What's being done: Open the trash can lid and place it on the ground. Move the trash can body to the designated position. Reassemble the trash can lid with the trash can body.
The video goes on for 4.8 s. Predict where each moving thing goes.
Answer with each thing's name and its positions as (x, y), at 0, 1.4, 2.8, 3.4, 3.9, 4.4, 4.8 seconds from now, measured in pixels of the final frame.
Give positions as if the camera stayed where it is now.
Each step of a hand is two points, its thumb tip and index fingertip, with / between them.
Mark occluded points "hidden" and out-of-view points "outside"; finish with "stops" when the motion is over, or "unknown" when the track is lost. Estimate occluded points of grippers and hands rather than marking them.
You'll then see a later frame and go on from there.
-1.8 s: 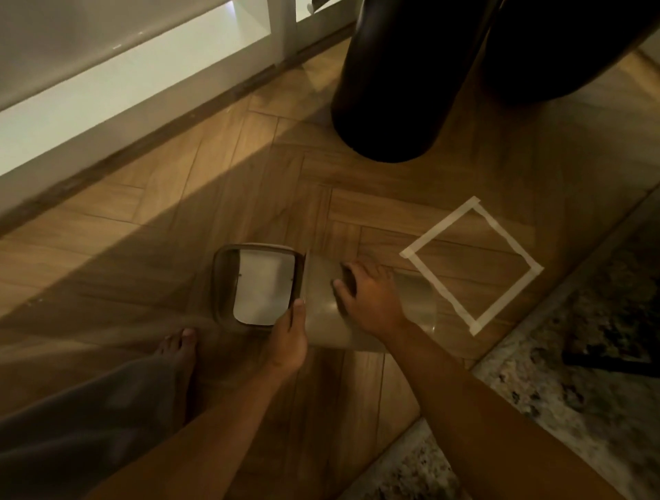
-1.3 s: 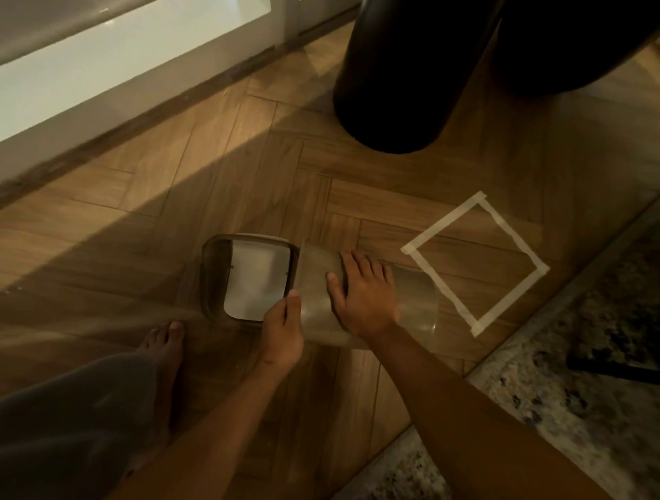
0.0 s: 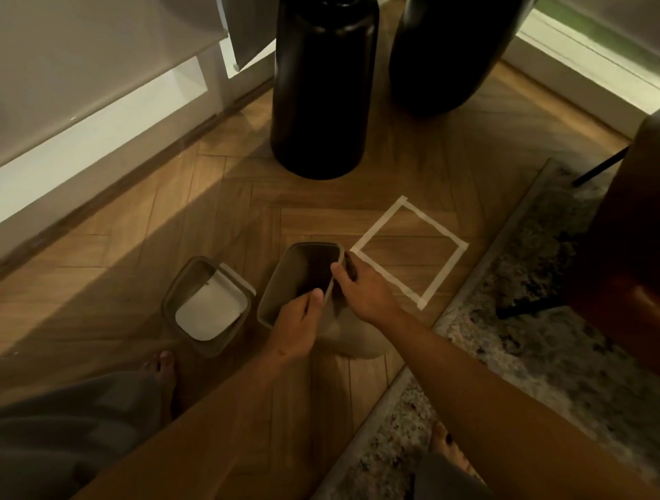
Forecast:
beige trash can body: (322, 302) (328, 298) (358, 309) (357, 317) (349, 317) stops
left hand: (319, 290)/(332, 303) (302, 285)/(298, 257) (331, 348)/(322, 265) (326, 351)/(321, 271) (220, 295)/(209, 278) (174, 298)/(169, 293) (171, 299)/(167, 301)
right hand: (334, 260)/(333, 257) (368, 278)/(364, 261) (349, 360)/(403, 312) (352, 359)/(408, 321) (260, 292)/(286, 251) (216, 299)/(235, 273) (217, 305)/(239, 279)

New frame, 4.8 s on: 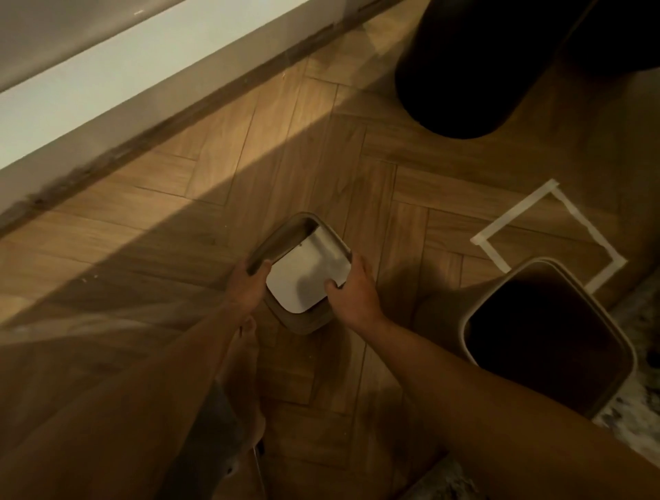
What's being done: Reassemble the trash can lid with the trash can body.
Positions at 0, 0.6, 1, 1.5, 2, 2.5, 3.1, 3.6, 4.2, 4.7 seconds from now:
beige lid with white swing flap: (303, 272) (323, 247) (476, 180) (632, 227) outside (657, 337) (582, 344) (575, 350) stops
left hand: (269, 258)/(260, 256) (248, 211)/(253, 210) (397, 101)/(402, 85) (635, 249)/(637, 220) outside/(629, 236) outside/(642, 195) (600, 303)/(546, 260) (582, 313)/(525, 262) (568, 322)/(534, 273) (560, 327)/(532, 280)
right hand: (327, 279)/(352, 250) (374, 254)/(399, 226) (532, 194)/(539, 183) (645, 208)/(622, 218) outside outside (616, 403)/(606, 378) (616, 408)/(609, 387) (601, 410)/(609, 384) (588, 410)/(598, 383)

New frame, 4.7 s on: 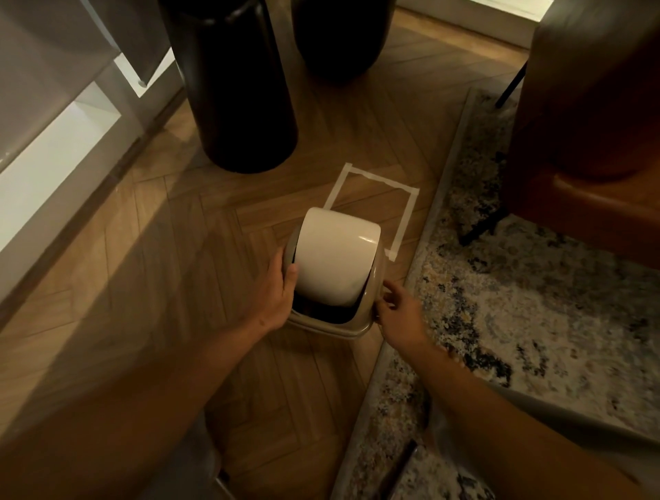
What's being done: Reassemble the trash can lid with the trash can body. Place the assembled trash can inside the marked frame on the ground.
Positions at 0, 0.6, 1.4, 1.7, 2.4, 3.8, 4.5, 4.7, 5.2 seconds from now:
beige trash can body: (328, 330) (328, 330) (328, 330) (328, 330) (328, 330) (336, 293) (387, 185) (388, 185) (378, 189)
beige lid with white swing flap: (334, 270) (332, 273) (328, 281) (326, 282) (328, 283) (346, 244) (405, 127) (405, 127) (395, 133)
left hand: (296, 262)/(289, 243) (273, 265)/(274, 256) (268, 277)/(273, 266) (274, 263)/(276, 264) (267, 255)/(275, 259) (317, 270)/(295, 239) (384, 146)/(366, 126) (377, 131)/(355, 115) (368, 146)/(353, 128)
right hand: (376, 298)/(380, 278) (378, 304)/(373, 288) (377, 300)/(378, 283) (385, 258)/(376, 255) (390, 244)/(381, 253) (352, 283)/(389, 254) (414, 159)/(437, 141) (433, 146)/(456, 138) (407, 162)/(431, 142)

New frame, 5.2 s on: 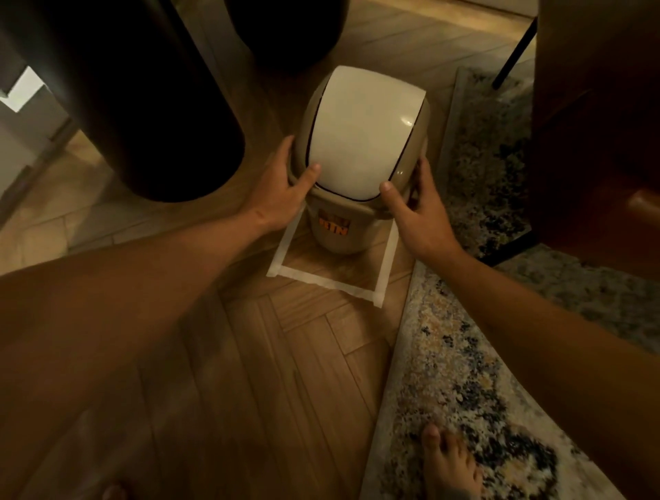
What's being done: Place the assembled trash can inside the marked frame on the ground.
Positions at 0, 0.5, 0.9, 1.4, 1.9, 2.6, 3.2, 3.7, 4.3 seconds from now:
beige lid with white swing flap: (361, 138) (347, 135) (356, 135) (364, 137) (361, 142) (362, 139) (361, 143) stops
left hand: (320, 161)/(299, 134) (280, 154)/(259, 133) (319, 158)/(300, 131) (334, 182)/(311, 138) (323, 192)/(301, 138) (317, 195)/(305, 139) (319, 210)/(291, 154) (324, 210)/(311, 183) (319, 219)/(308, 184)
right hand: (383, 184)/(417, 148) (377, 157)/(406, 126) (393, 171)/(428, 144) (385, 203)/(414, 157) (379, 210)/(416, 158) (382, 216)/(412, 162) (367, 230)/(400, 188) (357, 222)/(380, 193) (361, 234)/(382, 201)

